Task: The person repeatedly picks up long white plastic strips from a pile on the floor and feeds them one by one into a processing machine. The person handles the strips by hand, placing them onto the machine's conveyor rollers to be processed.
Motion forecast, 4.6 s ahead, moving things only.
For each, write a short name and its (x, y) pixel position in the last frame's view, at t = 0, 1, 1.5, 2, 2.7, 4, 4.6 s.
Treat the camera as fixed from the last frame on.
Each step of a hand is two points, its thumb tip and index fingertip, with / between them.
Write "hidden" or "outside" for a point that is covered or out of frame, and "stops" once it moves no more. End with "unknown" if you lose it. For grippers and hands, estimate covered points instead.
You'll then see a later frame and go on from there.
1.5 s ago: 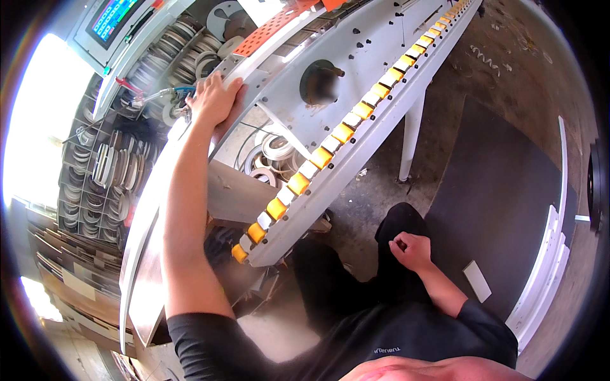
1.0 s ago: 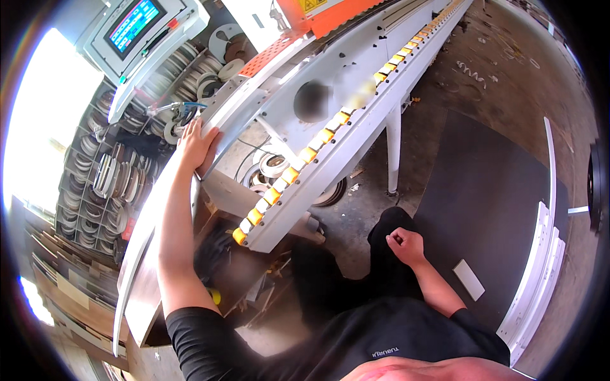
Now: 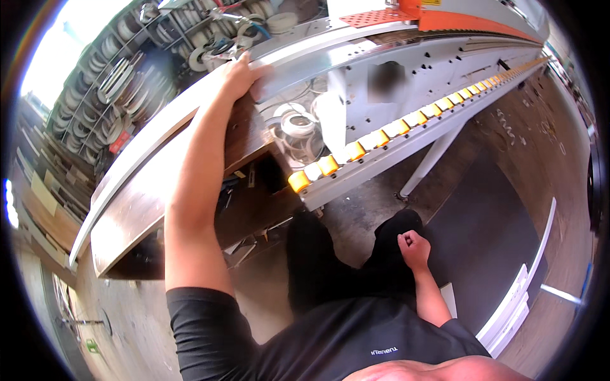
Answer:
long white strip: (219, 80) (228, 78) (235, 74) (245, 69) (266, 60) (298, 48) (327, 42)

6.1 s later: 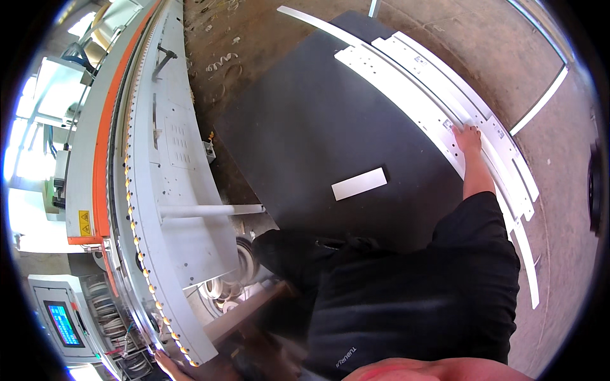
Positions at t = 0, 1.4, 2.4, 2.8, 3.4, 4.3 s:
long thin white strip: (457, 120) (423, 133) hidden hidden (206, 375) (185, 378)
left hand: (154, 342)/(151, 345) (162, 351)/(158, 350) (164, 354)/(131, 352) unknown
right hand: (452, 128)/(466, 125) (443, 144)/(451, 134) unknown

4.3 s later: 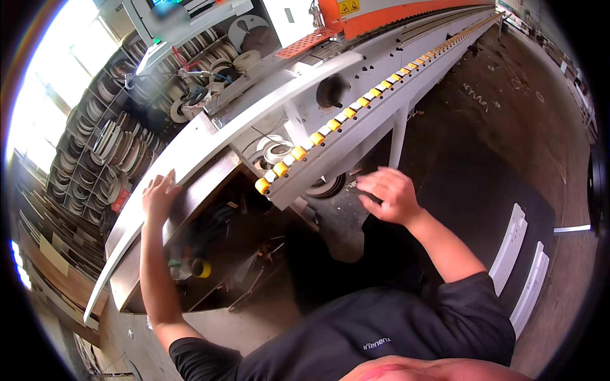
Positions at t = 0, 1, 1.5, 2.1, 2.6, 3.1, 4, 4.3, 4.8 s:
long thin white strip: (191, 160) (200, 124) (210, 108) (204, 117) (193, 129) (198, 125) (204, 121) (206, 119) (214, 117)
left hand: (179, 188)/(172, 171) (243, 99)/(229, 85) (262, 85)/(243, 74) (249, 94)/(229, 85) (232, 110)/(209, 102) (233, 109)/(213, 103) unknown
right hand: (364, 196)/(363, 187) (375, 233)/(376, 229) (372, 233)/(376, 232) (377, 228)/(380, 228) (379, 230)/(383, 230) (373, 224)/(380, 226) (381, 211)/(384, 200) (382, 209)/(387, 199) (383, 208)/(390, 195)

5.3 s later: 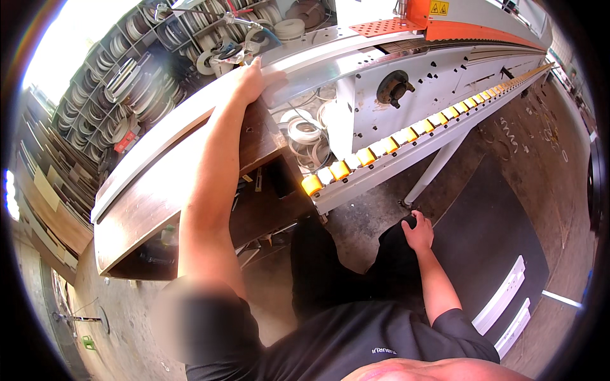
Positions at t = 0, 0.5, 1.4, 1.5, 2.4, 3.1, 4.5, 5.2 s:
long thin white strip: (262, 72) (277, 67) (298, 60) (302, 58) (334, 49) (385, 37) hidden hidden
white strip with drilled holes: (500, 297) (500, 297) (500, 297) (500, 297) (500, 297) (500, 297) (469, 339) (493, 250)
left hand: (274, 71)/(258, 59) (272, 70)/(258, 59) (274, 73)/(255, 60) (269, 72)/(255, 60) (275, 72)/(255, 58) (330, 51)/(311, 38) (295, 50)/(291, 38) (448, 248)/(469, 246)
right hand: (405, 223)/(414, 212) (405, 223)/(411, 216) (404, 224)/(410, 216) (404, 224)/(410, 216) (402, 225)/(409, 217) (399, 230)/(406, 220) (445, 346)/(456, 348) (475, 289)/(493, 284)

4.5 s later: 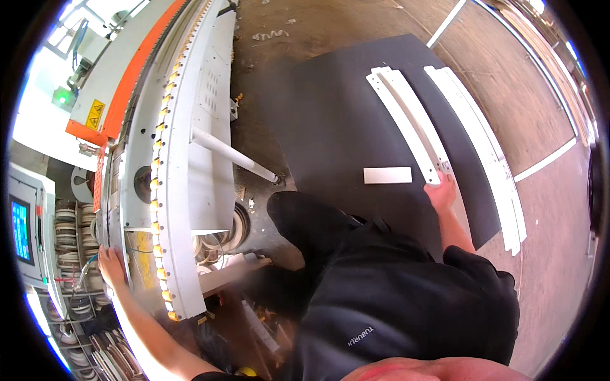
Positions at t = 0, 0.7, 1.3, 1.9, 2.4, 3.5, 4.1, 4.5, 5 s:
white strip with drilled holes: (427, 164) (209, 243) (124, 289) (120, 309) (111, 293) (111, 281) stops
left hand: (109, 248)/(100, 244) (241, 239)/(241, 220) (150, 321)/(134, 312) (131, 303)/(124, 298) (117, 281)/(117, 282) (117, 281)/(113, 280) (125, 297)/(119, 290) stops
right hand: (430, 185)/(438, 173) (328, 189)/(318, 176) (279, 236)/(265, 222) (291, 244)/(279, 234) (300, 243)/(290, 236) (294, 242)/(288, 235) (293, 237)/(287, 231) stops

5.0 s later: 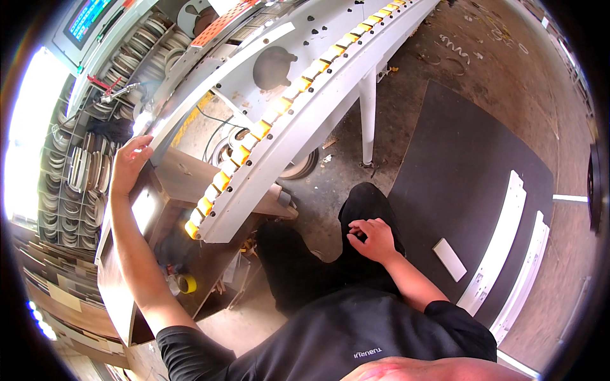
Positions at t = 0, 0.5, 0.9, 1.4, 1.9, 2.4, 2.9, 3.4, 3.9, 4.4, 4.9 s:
white strip with drilled holes: (155, 135) (158, 120) (161, 110) (172, 88) (185, 74) (194, 70) (210, 52) (222, 37) hidden hidden hidden
white strip with label: (498, 245) (498, 245) (498, 245) (498, 245) (498, 245) (498, 245) (498, 245) (498, 245) (476, 287) (489, 276) (412, 193)
left hand: (151, 149)/(152, 138) (161, 125)/(155, 119) (164, 109)/(156, 114) (186, 81)/(181, 86) (191, 79)/(184, 75) (192, 80)/(185, 79) (191, 80)/(186, 79) (178, 85)/(172, 76) (174, 87)/(171, 78) (201, 77)/(201, 58) (360, 251)/(378, 249)
right hand: (351, 236)/(353, 228) (351, 237)/(353, 229) (350, 235)/(351, 228) (348, 234)/(350, 228) (353, 230)/(355, 224) (354, 229)/(357, 222) (356, 229)/(358, 222) (445, 242)/(450, 237) (462, 310)/(468, 316) (480, 294)/(490, 297) (457, 255)/(483, 246)

